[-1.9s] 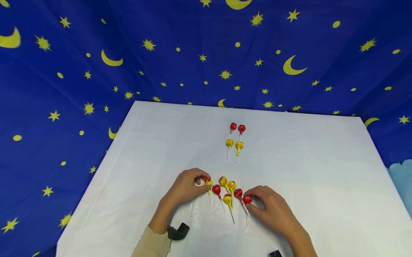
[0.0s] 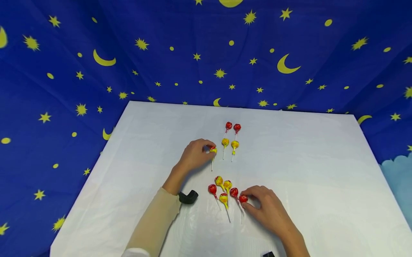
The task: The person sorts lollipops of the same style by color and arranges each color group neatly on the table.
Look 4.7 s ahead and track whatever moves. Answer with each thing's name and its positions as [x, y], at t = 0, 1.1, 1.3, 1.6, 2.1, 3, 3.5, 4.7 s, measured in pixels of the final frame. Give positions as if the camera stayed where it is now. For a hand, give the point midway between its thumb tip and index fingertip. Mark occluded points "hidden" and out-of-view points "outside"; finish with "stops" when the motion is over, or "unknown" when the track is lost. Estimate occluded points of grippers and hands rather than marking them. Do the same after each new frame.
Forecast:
yellow lollipop: [213, 151] [217, 141] stops
left hand: [214, 151] [218, 141] [218, 141] [217, 139] [213, 139] [209, 171] [211, 183] [211, 190]

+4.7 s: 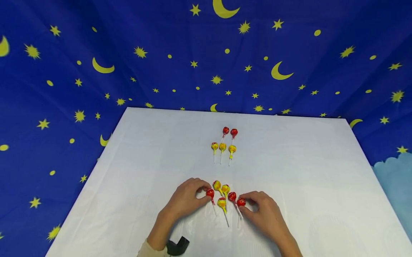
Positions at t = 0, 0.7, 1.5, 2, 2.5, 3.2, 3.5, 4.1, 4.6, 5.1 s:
red lollipop: [241, 203] [245, 195] [247, 171] [247, 156] [245, 143] [244, 134] [243, 134] stops
right hand: [239, 204] [243, 196] [246, 171] [246, 157] [244, 143] [244, 134] [242, 133] [241, 132] [241, 132] [243, 130]

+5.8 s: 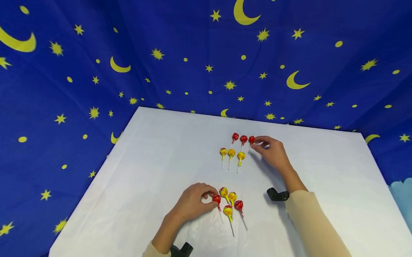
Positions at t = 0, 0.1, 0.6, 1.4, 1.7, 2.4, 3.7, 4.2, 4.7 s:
red lollipop: [216, 199] [216, 199] [216, 198] [217, 198] [217, 198] [217, 198] [214, 187] [219, 171] [223, 157]
left hand: [216, 199] [216, 200] [216, 199] [216, 198] [216, 198] [216, 198] [213, 188] [217, 171] [221, 157]
right hand: [252, 142] [250, 146] [246, 159] [237, 183] [234, 190] [229, 196] stops

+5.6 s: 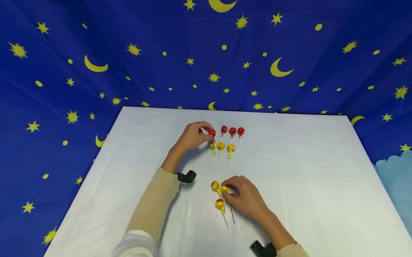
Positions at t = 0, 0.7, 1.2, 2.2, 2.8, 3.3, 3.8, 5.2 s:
left hand: [212, 133] [214, 127] [213, 126] [215, 127] [206, 131] [201, 140] [204, 153] [214, 188]

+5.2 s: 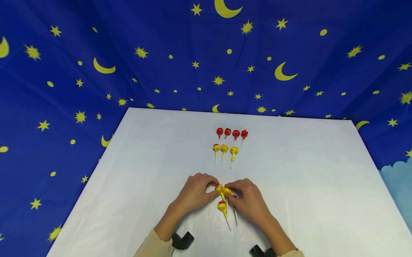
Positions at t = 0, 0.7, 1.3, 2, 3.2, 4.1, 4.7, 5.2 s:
yellow lollipop: [227, 191] [227, 190] [232, 183] [242, 164] [242, 153] stops
right hand: [224, 192] [225, 190] [230, 183] [240, 163] [240, 152] [242, 156] [236, 173] [230, 190]

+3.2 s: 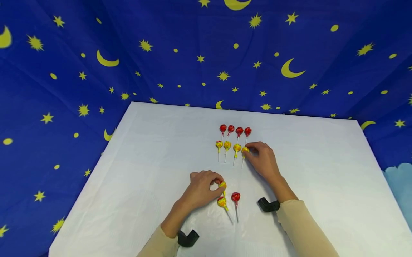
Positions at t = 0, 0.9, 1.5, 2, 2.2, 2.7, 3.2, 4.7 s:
yellow lollipop: [222, 186] [222, 186] [223, 185] [222, 186] [223, 186] [223, 186] [221, 184] [214, 163]
left hand: [222, 186] [222, 186] [222, 186] [222, 186] [222, 187] [222, 187] [221, 185] [213, 163]
right hand: [243, 149] [245, 154] [239, 170] [233, 188] [231, 196] [233, 201] stops

